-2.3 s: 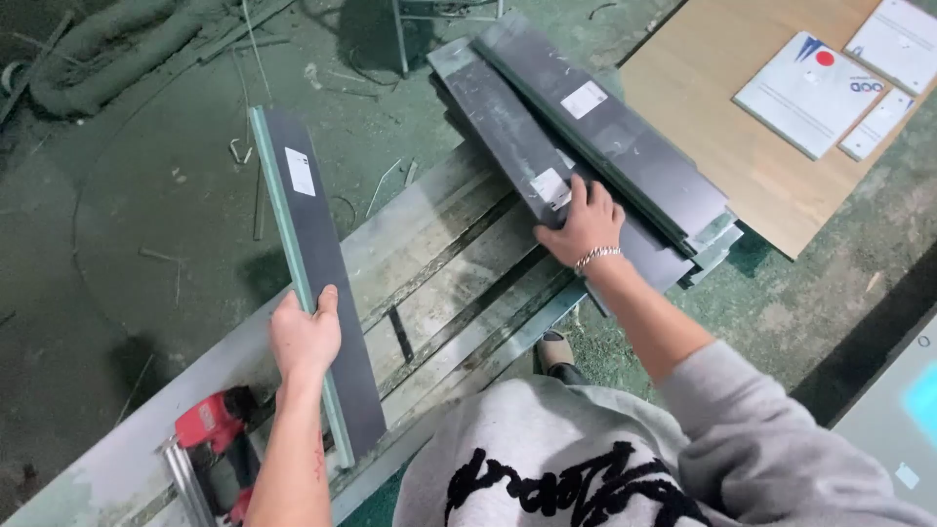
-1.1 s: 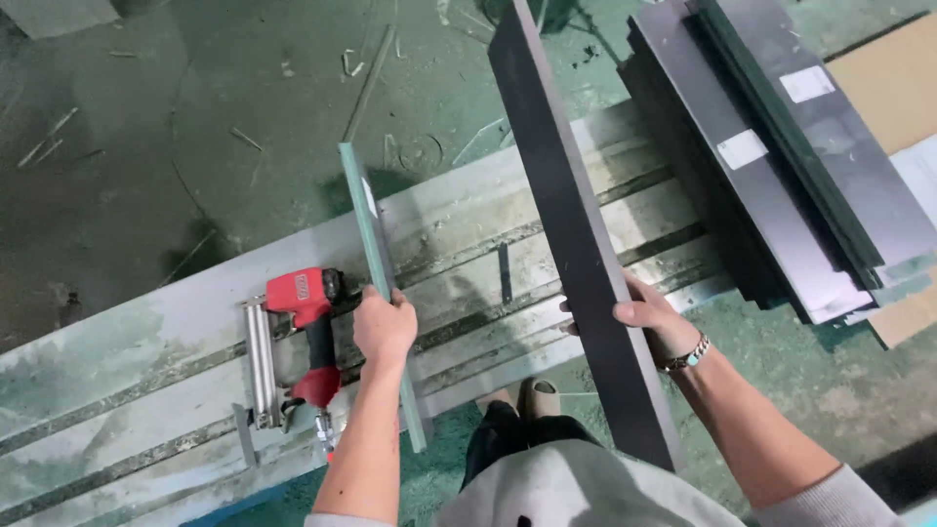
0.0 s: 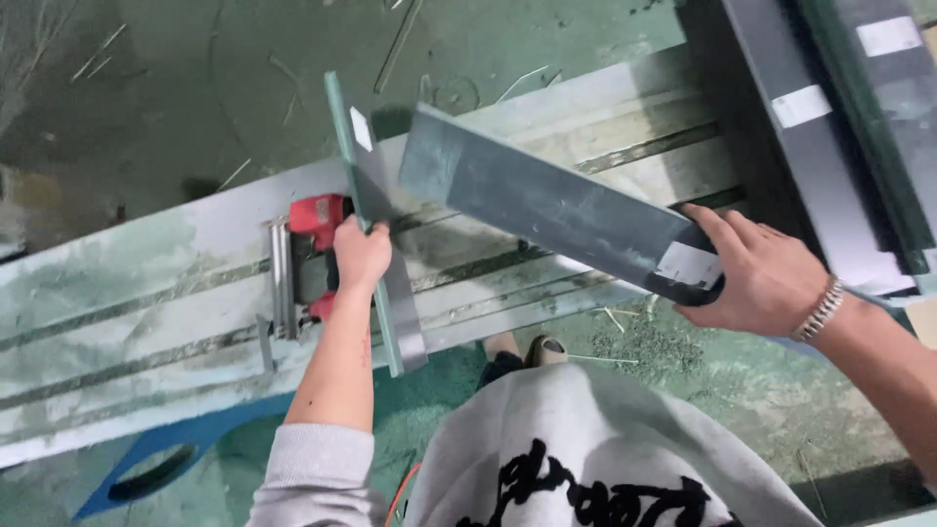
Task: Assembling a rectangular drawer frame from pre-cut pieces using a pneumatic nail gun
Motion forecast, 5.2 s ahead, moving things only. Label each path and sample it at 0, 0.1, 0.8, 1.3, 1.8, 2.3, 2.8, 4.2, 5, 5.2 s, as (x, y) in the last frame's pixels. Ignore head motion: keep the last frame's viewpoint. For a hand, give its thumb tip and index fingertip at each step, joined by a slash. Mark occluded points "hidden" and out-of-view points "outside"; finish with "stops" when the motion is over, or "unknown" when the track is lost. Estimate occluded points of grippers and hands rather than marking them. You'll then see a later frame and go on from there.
dark grey drawer board with grooved green edge: (375, 234) (367, 232) (326, 210) (349, 219) (355, 221) (350, 222) (335, 347) stops
dark grey drawer board with plain green edge: (600, 227) (603, 251) (585, 279) (581, 295) (593, 298) (592, 292) (589, 293) (478, 329) (465, 334) (465, 333)
red pneumatic nail gun: (312, 256) (312, 256) (312, 256) (312, 256) (312, 256) (312, 256) (312, 256) (338, 411) (331, 404) (331, 405)
left hand: (377, 225)/(380, 222) (371, 226)/(378, 225) (342, 223)/(328, 221) (360, 227)/(350, 226) (356, 217)/(337, 208) (375, 295)/(361, 290) (321, 281)/(311, 283) (335, 425)/(361, 402) (325, 424)/(356, 400) (326, 424)/(357, 400)
right hand: (679, 314)/(690, 204) (683, 316)/(680, 215) (615, 291)/(577, 254) (606, 289)/(600, 277) (615, 292)/(606, 275) (604, 297)/(595, 276) (563, 317)/(556, 279) (401, 354)/(380, 342) (401, 357)/(390, 346) (403, 354)/(393, 346)

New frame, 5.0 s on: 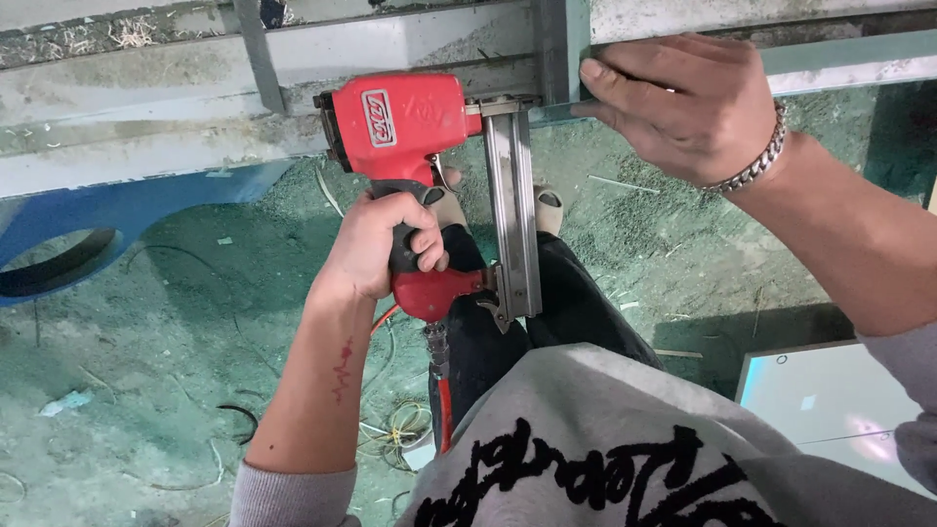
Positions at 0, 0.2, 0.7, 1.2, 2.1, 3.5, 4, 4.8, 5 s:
dark grey drawer board with plain green edge: (834, 59) (828, 57) (819, 55) (816, 57) (829, 47) (873, 59) (881, 58) (886, 64) (890, 62)
red pneumatic nail gun: (432, 183) (430, 184) (426, 181) (424, 183) (428, 190) (431, 208) stops
left hand: (426, 216)/(463, 182) (425, 216)/(464, 183) (419, 216)/(461, 186) (417, 218)/(457, 185) (423, 221)/(462, 191) (426, 250)/(459, 210) (428, 242)/(461, 208) stops
right hand: (580, 111)/(589, 79) (584, 106)/(590, 80) (577, 105)/(585, 83) (573, 101)/(587, 85) (585, 108)/(589, 75) (724, 112)/(740, 63) (720, 114)/(732, 60) (722, 119)/(741, 70) (719, 117)/(738, 69)

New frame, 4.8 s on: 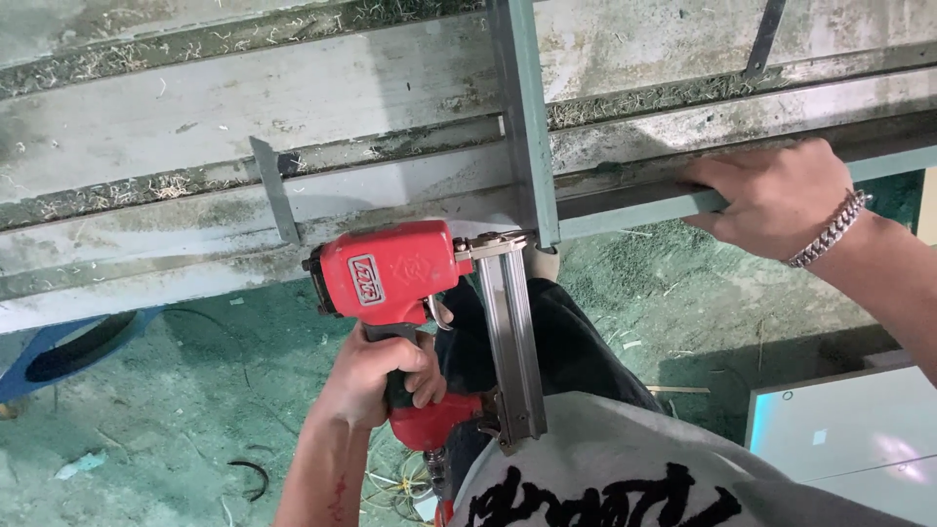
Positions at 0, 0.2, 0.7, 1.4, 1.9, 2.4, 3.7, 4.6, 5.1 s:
dark grey drawer board with grooved green edge: (524, 95) (524, 95) (524, 95) (524, 95) (524, 95) outside outside outside outside
dark grey drawer board with plain green edge: (820, 176) (824, 173) (805, 175) (837, 163) (784, 165) (810, 156) (814, 192) outside outside
red pneumatic nail gun: (429, 325) (429, 324) (436, 309) (154, 186) (102, 153) stops
left hand: (421, 359)/(453, 321) (423, 362)/(449, 325) (420, 340)/(451, 304) (190, 266)/(93, 164) (306, 213)/(256, 160) (488, 228)/(447, 224) (425, 83)/(378, 34) unknown
right hand: (685, 214)/(698, 172) (682, 213)/(696, 171) (685, 212)/(700, 166) (666, 204)/(684, 163) (620, 212)/(630, 180) (610, 211)/(618, 176) (794, 187)/(812, 153) outside outside

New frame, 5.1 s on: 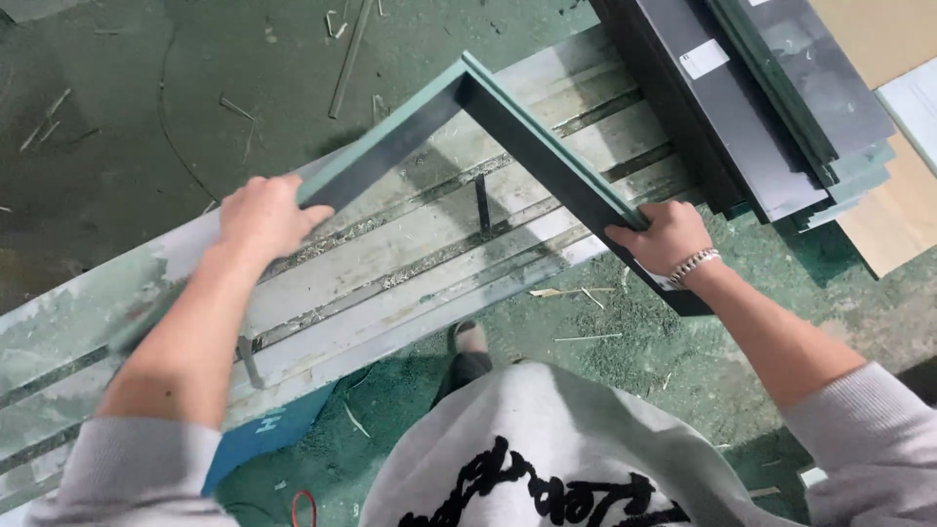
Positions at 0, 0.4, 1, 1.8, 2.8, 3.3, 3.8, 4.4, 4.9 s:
dark grey drawer board with grooved green edge: (578, 183) (532, 132) (532, 145) (539, 201) (430, 321) (455, 304) (457, 306) (455, 308) (444, 310)
dark grey drawer board with plain green edge: (300, 202) (311, 124) (328, 124) (368, 97) (504, 138) (532, 126) (529, 122) (529, 128) (496, 132)
dark grey drawer board with plain green edge: (710, 70) (710, 70) (710, 70) (710, 70) (710, 70) (710, 70) (710, 70) (694, 88) (561, 172)
left hand: (328, 208)/(302, 181) (321, 127)/(302, 107) (335, 131)/(322, 115) (425, 141)/(412, 119) (342, 382)/(355, 356) (369, 359)/(376, 344) (374, 361)/(380, 334) (375, 357)/(377, 332) (388, 329)/(383, 292)
right hand: (610, 232)/(645, 242) (566, 200)/(590, 218) (569, 232)/(592, 248) (535, 258)/(549, 255) (550, 237)/(567, 224) (579, 225)/(603, 225) (712, 184)/(762, 136) (695, 203)/(736, 153) (585, 306)/(590, 253)

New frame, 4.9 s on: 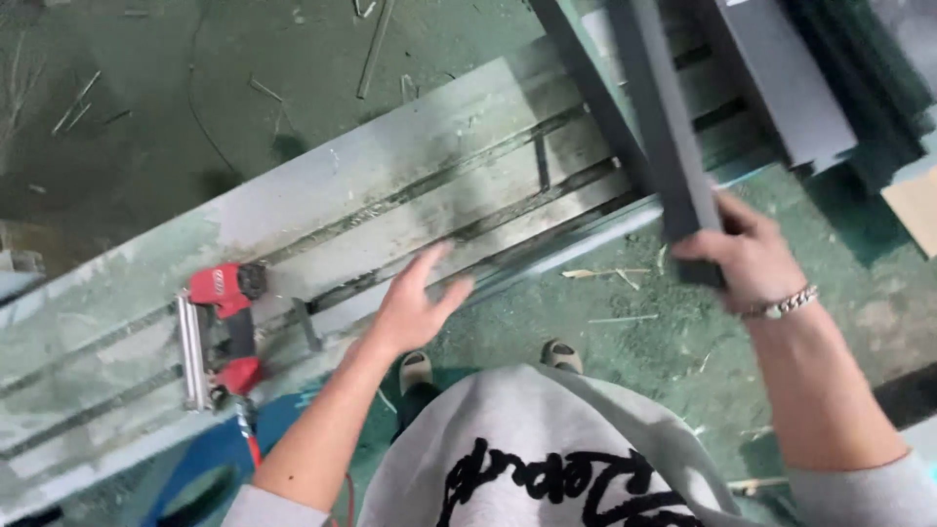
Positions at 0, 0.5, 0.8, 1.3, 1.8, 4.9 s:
dark grey drawer board with grooved green edge: (512, 263) (512, 263) (512, 263) (512, 263) (472, 292) (393, 336)
dark grey drawer board with plain green edge: (659, 102) (194, 170) (179, 172) (255, 144) (318, 166) (317, 214)
red pneumatic nail gun: (220, 326) (220, 326) (220, 326) (220, 326) (220, 326) outside
left hand: (464, 277)/(450, 244) (187, 183)/(173, 164) (120, 182)/(162, 164) (231, 149)/(249, 148) (283, 152)/(312, 158) (370, 332)/(377, 329)
right hand: (676, 250)/(677, 197) (347, 335)/(363, 311) (387, 351)/(429, 305) (392, 348)/(413, 302) (384, 337)/(395, 311) outside

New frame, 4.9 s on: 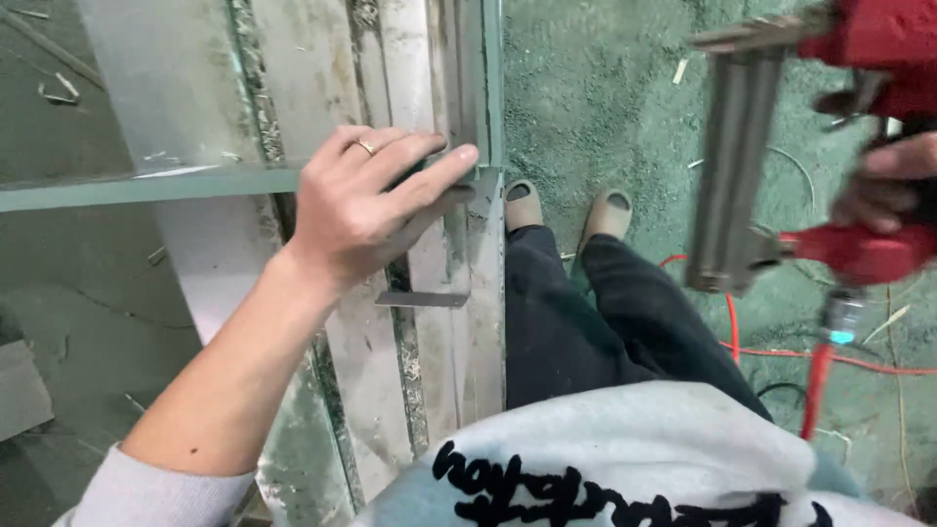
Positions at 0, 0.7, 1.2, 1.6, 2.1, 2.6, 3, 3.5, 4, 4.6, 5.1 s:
dark grey drawer board with plain green edge: (205, 183) (283, 158) (282, 160) (296, 170) (307, 166) (312, 154) (305, 133) (292, 127) (285, 126) (266, 127) (240, 134)
red pneumatic nail gun: (834, 132) (664, 193) (678, 190) (660, 194) (643, 205) (631, 209) (625, 210) (615, 209) (615, 211) (608, 215) (631, 226)
left hand: (473, 177)/(473, 155) (449, 132)/(489, 144) (449, 143)/(486, 151) (463, 138)/(488, 149) (478, 152)/(486, 151) (471, 148)/(484, 155) (469, 149)/(484, 150) (467, 147)/(485, 151) (460, 149)/(483, 151) (462, 151)/(484, 152) (461, 157)/(478, 157)
right hand: (882, 162)/(908, 191) (656, 236)/(663, 230) (674, 233)/(630, 199) (664, 234)/(616, 199) (657, 235)/(661, 246) (651, 243)/(674, 251) (648, 245)/(601, 211) (642, 244)/(602, 213) (647, 251)/(598, 216) (642, 250)/(601, 215) (657, 262)/(645, 248)

